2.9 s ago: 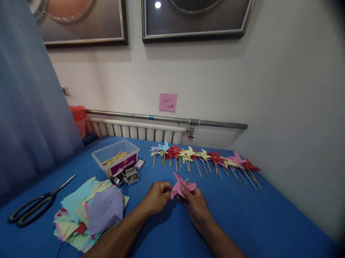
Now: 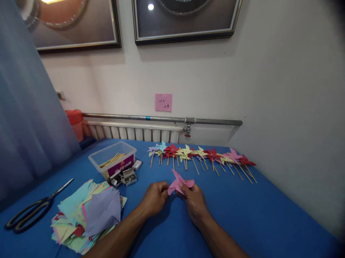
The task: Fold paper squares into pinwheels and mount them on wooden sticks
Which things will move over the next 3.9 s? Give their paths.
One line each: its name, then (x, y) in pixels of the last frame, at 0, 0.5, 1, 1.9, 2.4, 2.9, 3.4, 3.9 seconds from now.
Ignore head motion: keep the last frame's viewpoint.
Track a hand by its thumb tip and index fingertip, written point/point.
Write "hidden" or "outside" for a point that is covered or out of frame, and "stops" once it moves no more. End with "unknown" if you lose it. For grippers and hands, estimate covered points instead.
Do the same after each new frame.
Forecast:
pink paper pinwheel with wooden stick: (180, 184) (181, 184) (180, 184) (180, 183) (181, 183) (181, 183) (185, 181) (185, 174)

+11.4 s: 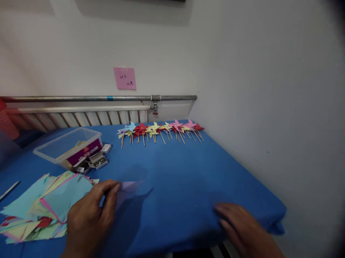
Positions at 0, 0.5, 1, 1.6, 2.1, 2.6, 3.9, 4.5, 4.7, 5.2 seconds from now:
lavender paper square: (125, 191) (126, 194) (131, 177) (145, 167) (147, 165) (148, 163) (151, 162) (148, 164) stops
left hand: (116, 188)/(116, 183) (116, 190)/(116, 187) (123, 162)/(123, 165) (137, 152)/(137, 157) (143, 157)/(140, 160) (144, 158)/(139, 161) (142, 163)/(149, 163) (147, 160)/(142, 165) stops
right hand: (222, 223)/(214, 210) (211, 213)/(196, 209) (208, 213)/(198, 189) (145, 160)/(143, 160) (148, 157)/(143, 160) (147, 156)/(144, 158) (146, 159)/(146, 158) (146, 158)/(146, 158) stops

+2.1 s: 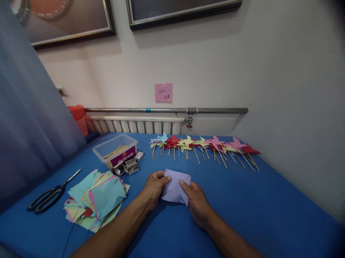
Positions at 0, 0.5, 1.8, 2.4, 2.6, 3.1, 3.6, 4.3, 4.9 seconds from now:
left hand: (174, 176)/(169, 178) (174, 177)/(168, 179) (172, 182)/(178, 184) (177, 180)/(171, 184) (177, 180)/(172, 183) (175, 179)/(170, 183) (174, 181)/(171, 183) (172, 181)/(168, 182) (174, 184)/(171, 184)
right hand: (179, 178)/(172, 178) (178, 177)/(174, 177) (177, 180)/(176, 177) (176, 178)/(175, 177) (177, 177)/(175, 175) (178, 176)/(177, 176) (178, 177)/(184, 177) (192, 168)/(179, 177) (182, 172)/(174, 176)

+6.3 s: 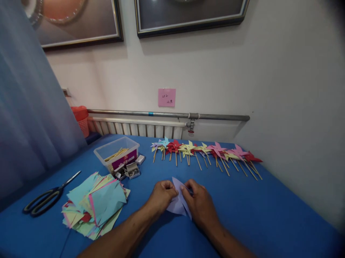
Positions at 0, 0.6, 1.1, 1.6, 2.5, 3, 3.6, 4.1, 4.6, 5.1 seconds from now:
left hand: (179, 191)/(174, 192) (177, 190)/(173, 190) (177, 192)/(174, 191) (178, 188)/(174, 190) (180, 185)/(174, 196) (177, 183)/(172, 194) (179, 189)/(173, 194) (180, 185)/(172, 191) (182, 190)/(174, 192) (180, 188)/(175, 190)
right hand: (182, 185)/(184, 192) (181, 182)/(182, 191) (178, 184)/(184, 193) (178, 184)/(180, 186) (180, 182)/(182, 185) (179, 186)/(179, 184) (180, 184)/(181, 184) (180, 183)/(182, 184) (178, 186)/(179, 188) (179, 184)/(179, 186)

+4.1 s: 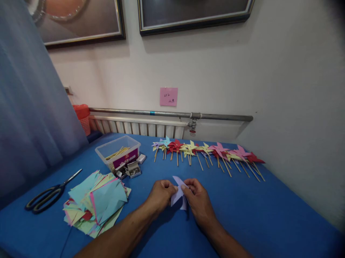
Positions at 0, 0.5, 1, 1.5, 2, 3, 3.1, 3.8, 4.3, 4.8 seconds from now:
left hand: (181, 185)/(173, 191) (184, 190)/(175, 192) (181, 188)/(175, 190) (179, 187)/(174, 189) (176, 185)/(170, 186) (176, 187)/(170, 187) (177, 188)/(172, 189) (181, 194)/(177, 192) (181, 190)/(176, 192) (185, 194)/(176, 193)
right hand: (181, 183)/(183, 184) (179, 186)/(180, 188) (180, 184)/(180, 186) (178, 188)/(178, 183) (182, 182)/(184, 176) (181, 188)/(180, 196) (181, 188)/(180, 195) (180, 190)/(179, 179) stops

